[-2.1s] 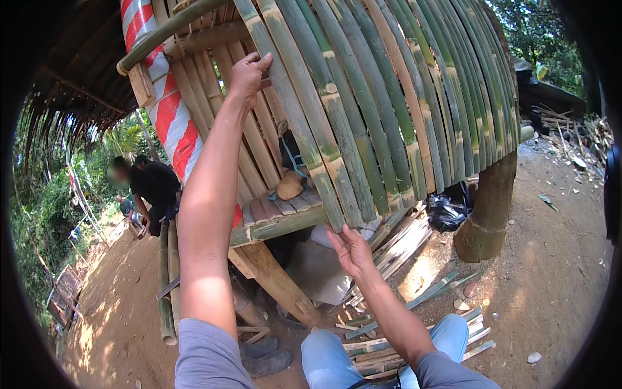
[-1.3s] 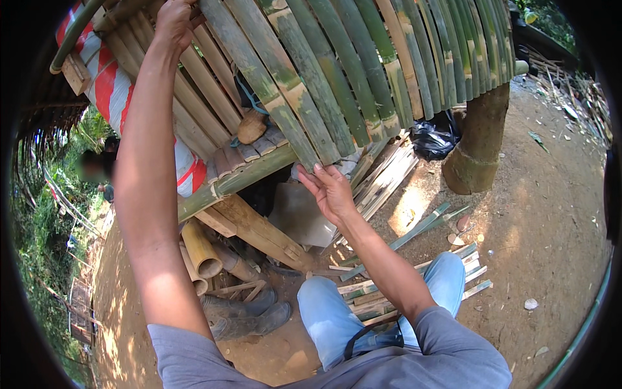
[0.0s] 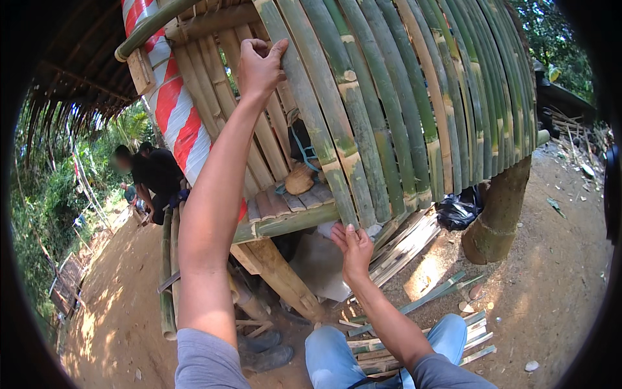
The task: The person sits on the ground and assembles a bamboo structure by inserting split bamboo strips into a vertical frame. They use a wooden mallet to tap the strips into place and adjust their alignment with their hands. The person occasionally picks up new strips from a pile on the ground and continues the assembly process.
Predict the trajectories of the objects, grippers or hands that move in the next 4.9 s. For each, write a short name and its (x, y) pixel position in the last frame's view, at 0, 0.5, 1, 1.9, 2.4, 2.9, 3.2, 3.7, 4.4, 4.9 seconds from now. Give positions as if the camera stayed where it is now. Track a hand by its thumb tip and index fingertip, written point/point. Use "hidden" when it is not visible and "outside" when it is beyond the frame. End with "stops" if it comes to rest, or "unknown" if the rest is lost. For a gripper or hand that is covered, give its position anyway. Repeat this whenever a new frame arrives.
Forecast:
green bamboo slat: (307, 105) (320, 129) (319, 131) (323, 157) (343, 199) (347, 212) (350, 220) (346, 202) (338, 178) (335, 170)
small nail: hidden hidden hidden hidden hidden hidden hidden (363, 238) (348, 216) (345, 215)
left hand: (287, 40)/(271, 49) (319, 152)/(320, 127) (346, 203)/(342, 159) (343, 210)/(347, 187) (346, 216)/(347, 209) (341, 213)/(344, 208) (340, 216)/(343, 209) (348, 218)/(349, 209) (345, 217)/(348, 210) (342, 215)/(345, 212)
right hand: (350, 224)/(344, 230) (350, 224)/(343, 226) (350, 223)/(345, 231) (351, 223)/(342, 229) (350, 222)/(342, 227) (386, 323)/(373, 315) (375, 352)/(357, 359) (365, 244)/(365, 236) (351, 219)/(355, 221) (348, 218)/(356, 221)

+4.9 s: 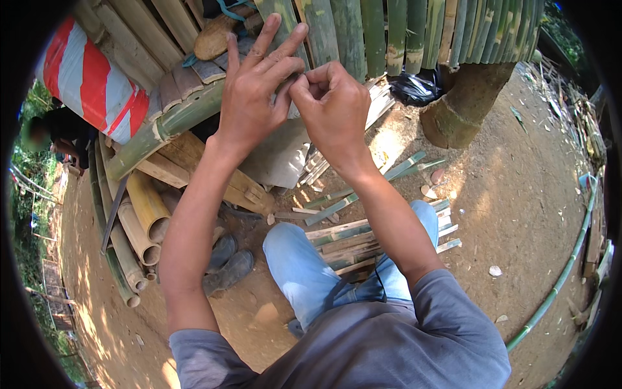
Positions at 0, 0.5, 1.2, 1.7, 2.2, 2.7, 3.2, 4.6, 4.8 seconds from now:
green bamboo slat: (274, 10) outside outside (294, 64) outside outside outside hidden outside
wooden-handled hatchet: (358, 241) (358, 241) (358, 241) (358, 241) (367, 232) (373, 225) (391, 191) (350, 105) (348, 105)
right hand: (300, 80)/(312, 85) (302, 85)/(310, 80) (302, 86)/(308, 78) (393, 181)/(389, 181) (355, 239)/(368, 253) (371, 223)/(365, 226) (377, 211)/(375, 204) (343, 145)/(346, 124) (342, 143)/(345, 120)

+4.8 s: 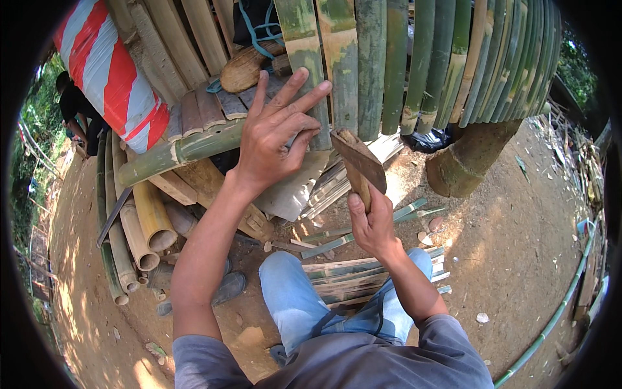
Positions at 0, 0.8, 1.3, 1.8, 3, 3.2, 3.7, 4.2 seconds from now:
green bamboo slat: (296, 19) (301, 17) (292, 14) (288, 6) (305, 19) (306, 21) (309, 25) (311, 26)
wooden-handled hatchet: (361, 180) (374, 204) (376, 183) (360, 169) (366, 216) (334, 179) (370, 242) (264, 197)
left hand: (309, 128)/(310, 131) (306, 128)/(310, 131) (305, 132)/(311, 125) (305, 130)/(319, 102) stops
right hand: (349, 195)/(354, 172) (350, 198)/(355, 180) (328, 176)/(333, 172) (314, 150)/(326, 148) (345, 201)/(349, 201) (339, 183)/(345, 186) (347, 206)/(351, 205) (356, 184)/(368, 184)

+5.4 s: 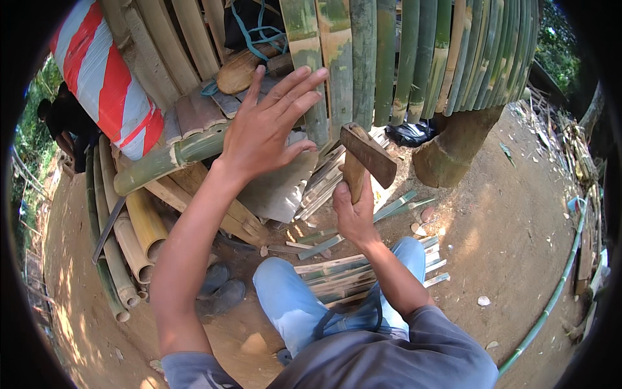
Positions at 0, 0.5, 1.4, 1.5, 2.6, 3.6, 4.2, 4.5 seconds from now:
green bamboo slat: (300, 18) (308, 17) (313, 21) (313, 22) outside outside (286, 7) (283, 8)
wooden-handled hatchet: (357, 170) (373, 121) (380, 117) (374, 126) (346, 152) stops
left hand: (308, 143)/(320, 94) (312, 146)/(324, 75) (310, 145)/(328, 77) (310, 144)/(328, 76) (313, 70)/(297, 42) (307, 63)/(304, 58) (312, 64)/(309, 51) (314, 64)/(309, 51)
right hand: (337, 181)/(342, 162) (388, 149)/(393, 129) (386, 148)/(400, 137) (386, 151)/(399, 140) (320, 141)/(316, 144) stops

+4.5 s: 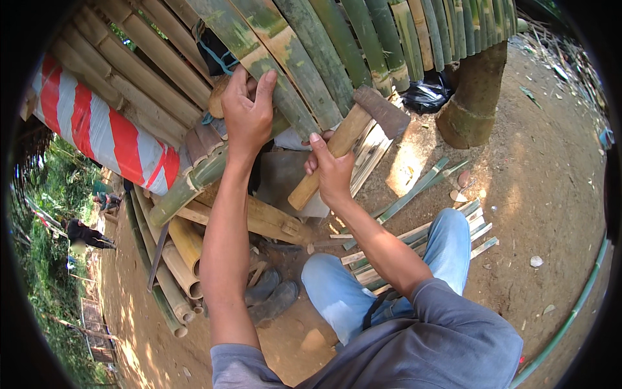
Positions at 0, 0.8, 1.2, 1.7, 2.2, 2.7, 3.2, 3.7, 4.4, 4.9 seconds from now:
green bamboo slat: (233, 31) (262, 48) (269, 49) (265, 49) (269, 48) (266, 51) (269, 51) (258, 43) outside outside
wooden-handled hatchet: (343, 139) (363, 157) (401, 191) (366, 152) (383, 172) (370, 155) (350, 147) (362, 168) (398, 224) (411, 224)
left hand: (275, 70)/(271, 59) (277, 69)/(275, 58) (279, 68)/(277, 55) (276, 66)/(273, 56) (279, 67)/(276, 56) (276, 70)/(274, 58) (276, 67)/(275, 56) (276, 70)/(275, 56) outside outside
right hand: (316, 135)/(320, 140) (339, 172)/(348, 173) (346, 178)/(346, 171) (344, 168)/(353, 179) (343, 167)/(347, 170) (344, 169)/(347, 169) (341, 163)/(344, 165) (334, 159)/(334, 159) (390, 226)/(394, 230) (404, 234)/(407, 241)

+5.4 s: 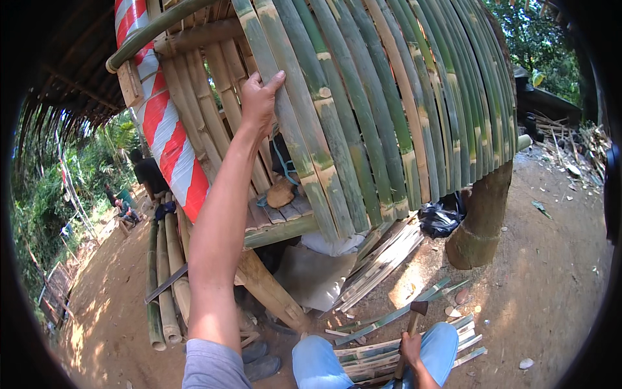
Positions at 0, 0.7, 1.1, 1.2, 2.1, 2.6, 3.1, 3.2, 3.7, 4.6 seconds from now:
green bamboo slat: (286, 115) (288, 122) (287, 120) (286, 121) (295, 141) (298, 140) (357, 254) stops
wooden-handled hatchet: (411, 329) (422, 331) (421, 330) (421, 330) (423, 331) (423, 332) (442, 324) (446, 317) (472, 334) (423, 343)
grey-green split bamboo strip: hidden hidden hidden hidden hidden hidden hidden hidden (406, 347) (454, 246)
left hand: (284, 71)/(282, 69) (284, 71)/(280, 69) (282, 70)/(280, 68) (283, 71)/(281, 68) (281, 65)/(278, 64) (269, 64)/(264, 65) (353, 278)/(359, 259) (372, 316)/(377, 306) (381, 371)/(383, 362) (404, 308)/(397, 322)
right hand: (404, 332)/(403, 342) (414, 332)/(414, 340) (413, 330)/(413, 339) (413, 331)/(413, 339) (415, 332)/(415, 340) (417, 331)/(417, 339) (433, 322)/(435, 332) (441, 315)/(442, 324) (474, 326)/(469, 330) (411, 335)/(413, 330)

